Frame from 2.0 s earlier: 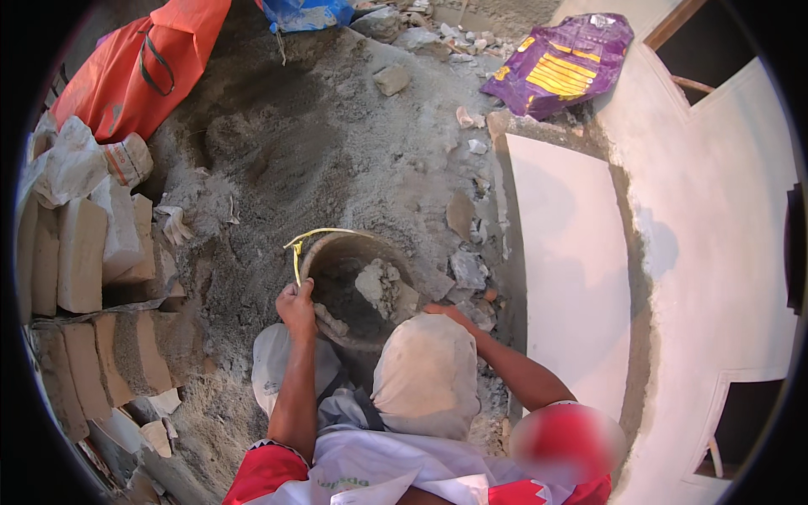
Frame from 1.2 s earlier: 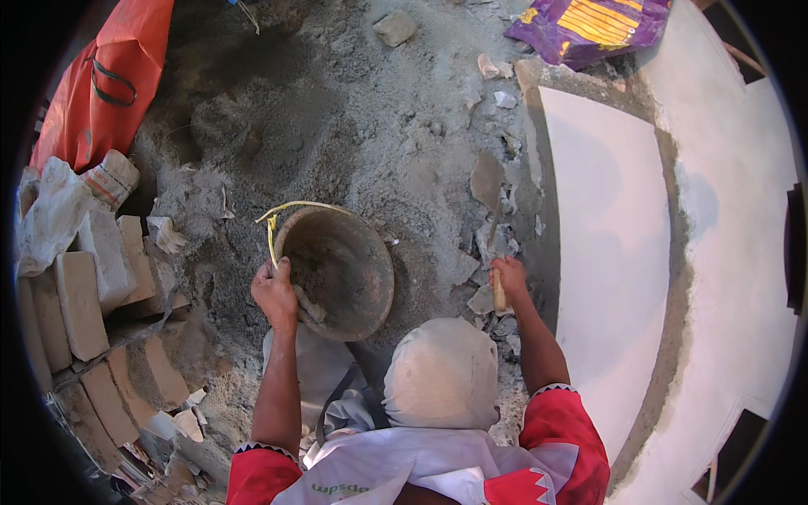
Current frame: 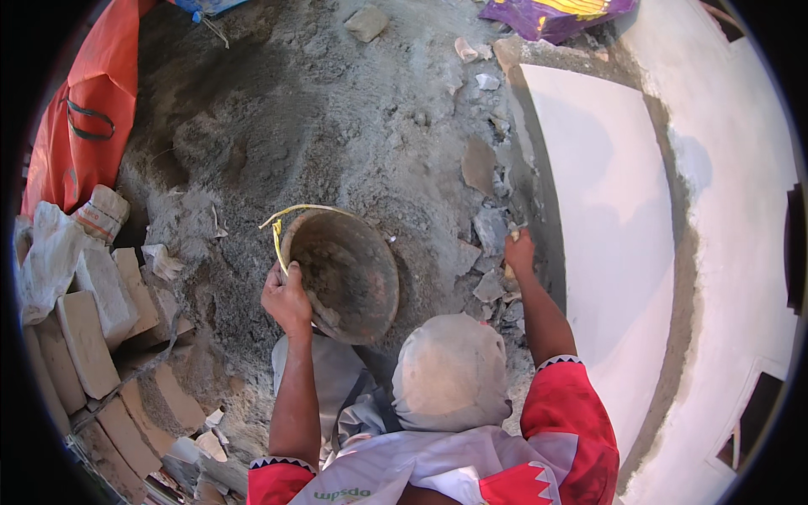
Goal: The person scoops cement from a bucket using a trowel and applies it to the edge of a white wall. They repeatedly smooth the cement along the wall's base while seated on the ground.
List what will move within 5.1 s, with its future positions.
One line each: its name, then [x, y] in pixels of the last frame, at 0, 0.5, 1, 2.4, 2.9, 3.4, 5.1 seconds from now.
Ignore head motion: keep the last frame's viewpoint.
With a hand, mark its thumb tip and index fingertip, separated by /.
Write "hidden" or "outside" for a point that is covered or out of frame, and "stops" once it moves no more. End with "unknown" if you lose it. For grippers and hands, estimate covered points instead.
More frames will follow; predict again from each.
metal trowel with wooden handle: [519, 212] [515, 201] [524, 188] [528, 196] [452, 243] [370, 274] [515, 116]
left hand: [293, 265]/[286, 257] [292, 266]/[290, 259] [297, 260]/[294, 254] [300, 261]/[291, 250] [295, 259]/[290, 250] [330, 279]/[322, 280] [281, 267]/[285, 274]
right hand: [510, 237]/[522, 232] [506, 224]/[515, 219] [517, 213]/[525, 210] [524, 222]/[533, 218] [467, 266]/[475, 246] [396, 296]/[393, 279] [504, 170]/[511, 152]

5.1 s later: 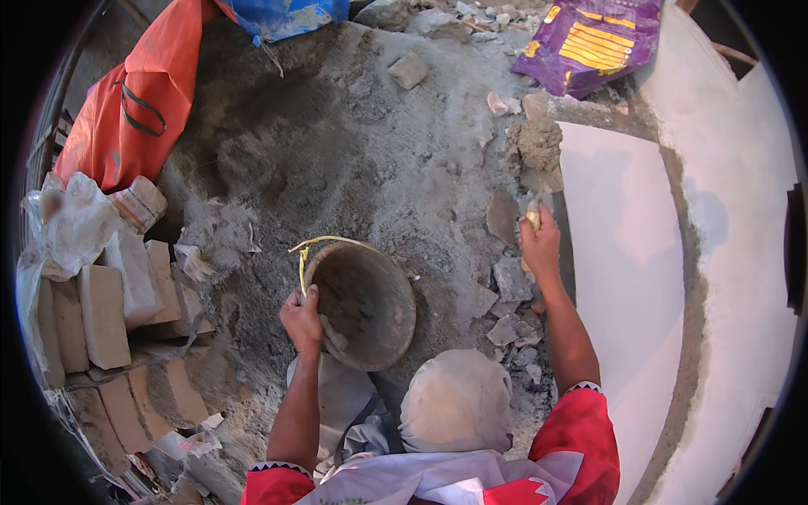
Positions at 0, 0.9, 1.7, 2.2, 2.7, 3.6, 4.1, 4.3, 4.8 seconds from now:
cement-stained bucket with yellow handle: [359, 306] [375, 313] [356, 305] [356, 304] [367, 307] [370, 305] [356, 308] stops
metal trowel with wooden handle: [538, 170] [401, 305] [439, 270] [539, 229] [390, 315] [380, 340] [406, 299] [402, 273] [495, 219]
left hand: [312, 288]/[314, 295] [350, 301]/[336, 289] [309, 283]/[311, 294] [309, 284]/[308, 302] [331, 290]/[324, 283] [348, 299]/[340, 295] [319, 291]/[313, 282] [321, 296]/[314, 284] [317, 299]/[311, 290]
right hand: [525, 221]/[532, 204] [419, 330]/[419, 314] [468, 323]/[460, 301] [531, 255]/[545, 246] [436, 337]/[436, 316] [402, 359]/[403, 351] [445, 331]/[449, 319] [443, 308]/[449, 296] [483, 237]/[483, 240]

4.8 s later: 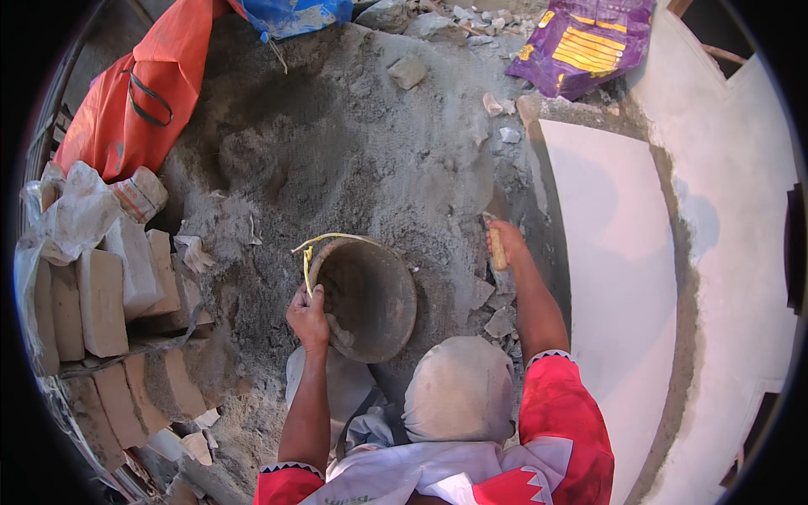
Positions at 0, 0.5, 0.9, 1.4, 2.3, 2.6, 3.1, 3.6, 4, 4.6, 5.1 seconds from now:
metal trowel with wooden handle: [491, 212] [397, 294] [391, 309] [383, 293] [493, 198] [433, 248] [391, 306] [394, 326] [384, 300] [521, 261] [539, 238]
left hand: [319, 288]/[313, 280] [334, 288]/[329, 286] [362, 295]/[353, 304] [337, 286]/[328, 278] [308, 284]/[311, 288] [313, 284]/[312, 283] [366, 299]/[359, 306] [364, 304]/[356, 308] [340, 291]/[334, 294] [315, 289]/[314, 283] [318, 289]/[314, 282]
right hand: [480, 229]/[480, 233] [436, 324]/[439, 312] [413, 321]/[413, 313] [417, 330]/[418, 320] [483, 212]/[484, 215] [447, 291]/[452, 287] [405, 321]/[401, 307] [407, 342]/[409, 334] [417, 335]/[418, 326] [519, 267]/[516, 271] [534, 261]/[547, 256]

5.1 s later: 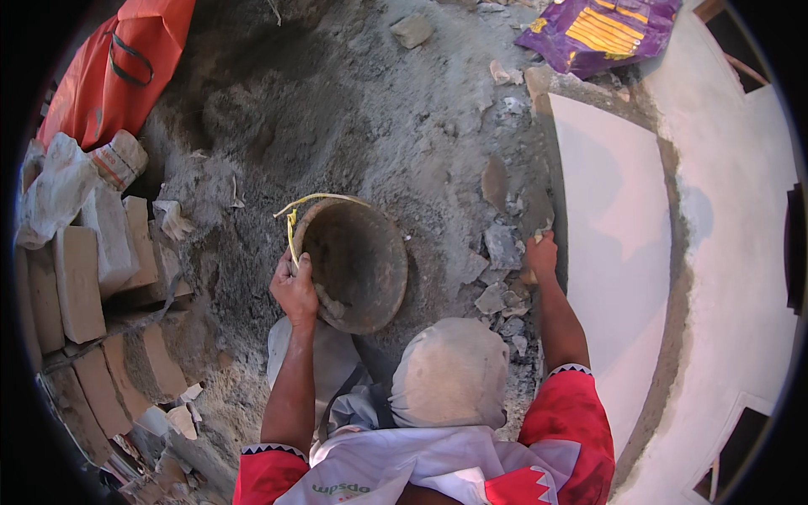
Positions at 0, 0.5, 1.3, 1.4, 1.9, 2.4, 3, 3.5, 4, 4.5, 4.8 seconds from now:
cement-stained bucket with yellow handle: [348, 265] [348, 265] [344, 258] [345, 258] [365, 271] [368, 269] [343, 264] [344, 264] [354, 261] [353, 269] [351, 270]
metal trowel with wooden handle: [538, 215] [545, 200] [499, 257] [457, 266] hidden hidden [422, 261] [357, 217] [465, 198] [366, 251] [358, 274]
left hand: [302, 257]/[298, 249] [301, 256]/[297, 249] [289, 245]/[294, 251] [294, 246]/[298, 248] [335, 278]/[326, 267] [347, 269]/[338, 276] [296, 253]/[292, 245] [291, 258]/[293, 255] [314, 255]/[305, 245] [316, 267]/[309, 256] [326, 277]/[321, 285]
right hand: [531, 238]/[544, 234] [534, 229]/[542, 227] [488, 284]/[498, 276] [456, 300]/[465, 286] [393, 295]/[397, 286] [376, 325]/[373, 317] [446, 304]/[452, 285] [409, 249]/[401, 237] [463, 232]/[466, 231] [408, 283]/[409, 267] [392, 289]/[390, 278]

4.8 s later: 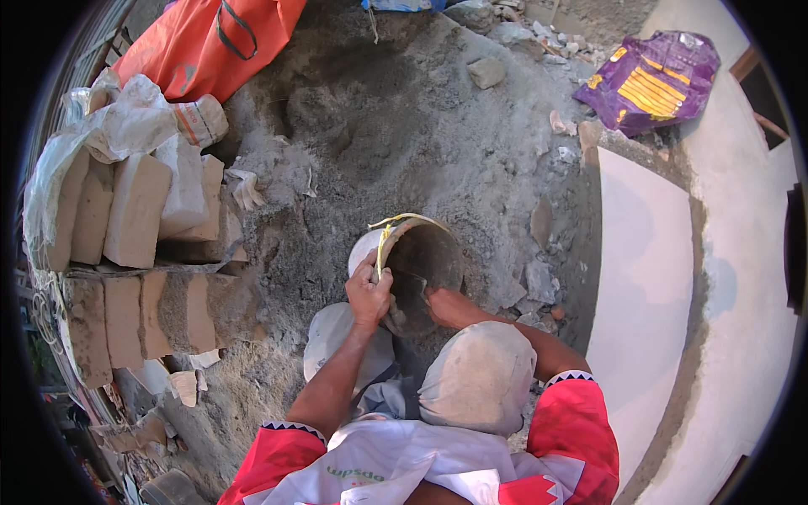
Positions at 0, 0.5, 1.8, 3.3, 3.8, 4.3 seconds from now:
metal trowel with wooden handle: [410, 280] [419, 270] [425, 320] [507, 187] [431, 274] [441, 291]
left hand: [388, 272]/[380, 279] [391, 273]/[382, 281] [404, 269]/[396, 273] [373, 260]/[368, 252] [403, 270]/[394, 271] [407, 285]/[399, 287]
right hand: [438, 299]/[438, 289] [446, 298]/[445, 288] [449, 330]/[450, 320] [510, 218]/[513, 221] [460, 307]/[463, 292] [453, 313]/[459, 304]

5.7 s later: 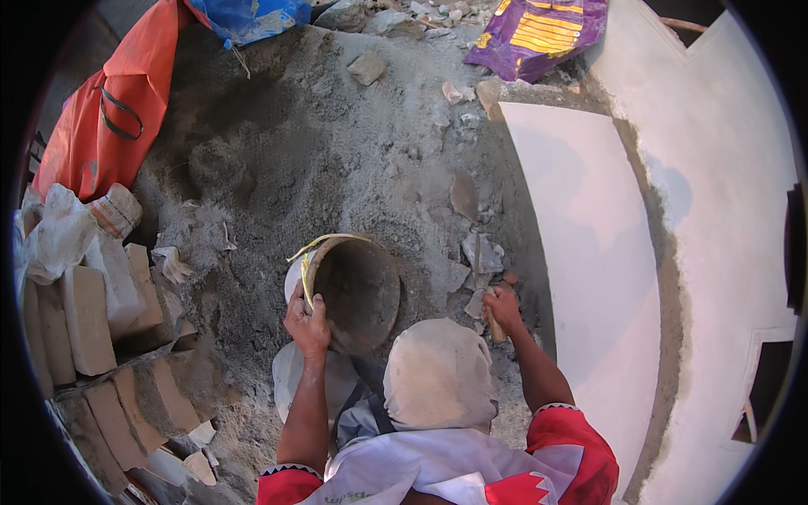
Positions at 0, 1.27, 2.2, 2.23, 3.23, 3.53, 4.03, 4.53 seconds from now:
cement-stained bucket with yellow handle: [348, 294] [344, 290] [335, 290] [335, 290] [332, 321] [304, 376] [280, 429] [294, 444]
metal trowel with wooden handle: [477, 263] [488, 252] [455, 294] [455, 295] [526, 481] outside outside [638, 453]
left hand: [316, 296]/[310, 293] [312, 293]/[303, 281] [292, 289]/[287, 280] [289, 288]/[286, 279] [284, 336]/[279, 332] [252, 390]/[258, 382] [241, 452]/[252, 438] [259, 485]/[267, 464]
right hand: [486, 291]/[484, 295] [504, 290]/[511, 279] [464, 337]/[468, 332] [463, 341]/[465, 336] outside outside outside [617, 496]/[616, 489]

